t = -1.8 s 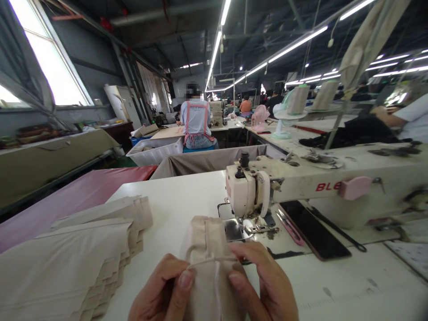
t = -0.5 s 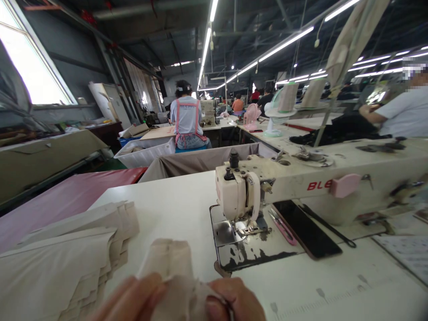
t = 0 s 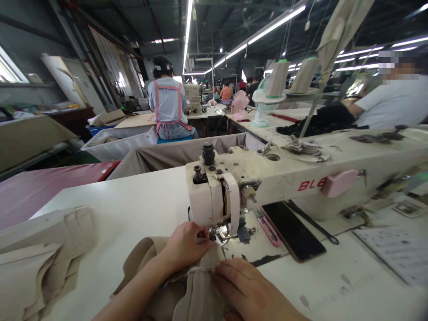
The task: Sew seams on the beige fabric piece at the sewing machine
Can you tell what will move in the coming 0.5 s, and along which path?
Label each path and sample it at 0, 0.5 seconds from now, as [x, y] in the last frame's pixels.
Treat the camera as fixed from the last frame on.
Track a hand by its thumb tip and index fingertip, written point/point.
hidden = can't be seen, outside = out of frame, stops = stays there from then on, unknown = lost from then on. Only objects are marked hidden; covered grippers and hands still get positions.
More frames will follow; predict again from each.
beige fabric piece: [184, 284] [185, 274]
left hand: [211, 244]/[208, 243] [207, 227]/[210, 223]
right hand: [224, 309]/[214, 278] [225, 279]/[214, 265]

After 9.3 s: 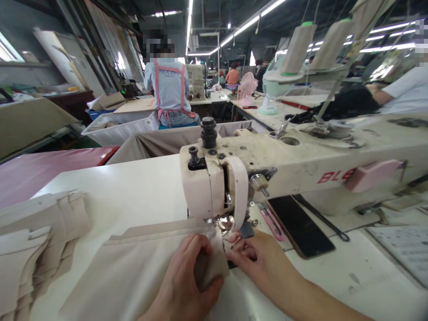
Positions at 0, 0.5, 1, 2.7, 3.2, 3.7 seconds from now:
beige fabric piece: [152, 272] [152, 275] [150, 278] [149, 263] [149, 236] hidden
left hand: [213, 279]/[210, 261] [220, 285]/[215, 275] [217, 277]/[221, 278] [205, 240]/[215, 229] unknown
right hand: [227, 251]/[224, 244] [227, 307]/[215, 264] [222, 303]/[216, 269] [228, 274]/[216, 270] [228, 260]/[213, 237] [245, 275]/[229, 248]

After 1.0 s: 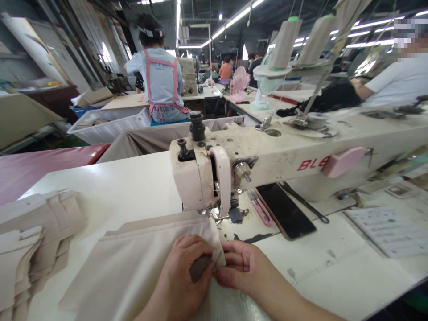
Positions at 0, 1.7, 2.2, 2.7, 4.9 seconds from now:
beige fabric piece: [147, 266] [146, 253] [145, 229] hidden [176, 249]
left hand: [211, 262]/[215, 262] [200, 230]/[209, 220] unknown
right hand: [215, 282]/[210, 254] [220, 257]/[210, 255] [222, 246]/[207, 227] [236, 257]/[222, 235] [223, 284]/[211, 273]

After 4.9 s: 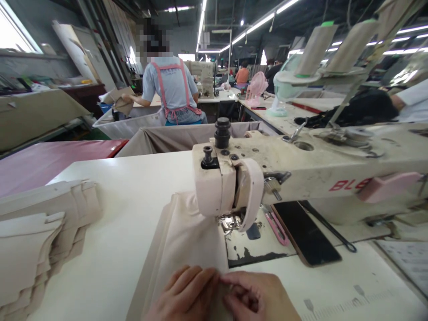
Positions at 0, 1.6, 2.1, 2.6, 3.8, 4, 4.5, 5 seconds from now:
beige fabric piece: [184, 254] hidden hidden [170, 254] [162, 252] stops

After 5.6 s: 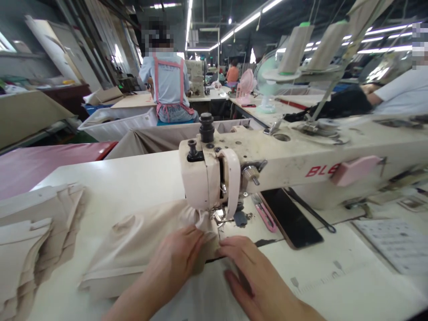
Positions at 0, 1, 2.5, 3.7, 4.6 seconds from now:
beige fabric piece: [150, 245] [148, 229] [147, 234] [146, 231] [145, 230]
left hand: [204, 244]/[205, 254] [208, 227]/[216, 225] [209, 226]/[212, 231] [208, 224]/[213, 229] [205, 212]/[208, 216]
right hand: [233, 271]/[216, 255] [230, 252]/[210, 234] [235, 254]/[213, 227] [236, 249]/[216, 235] [233, 246]/[221, 239]

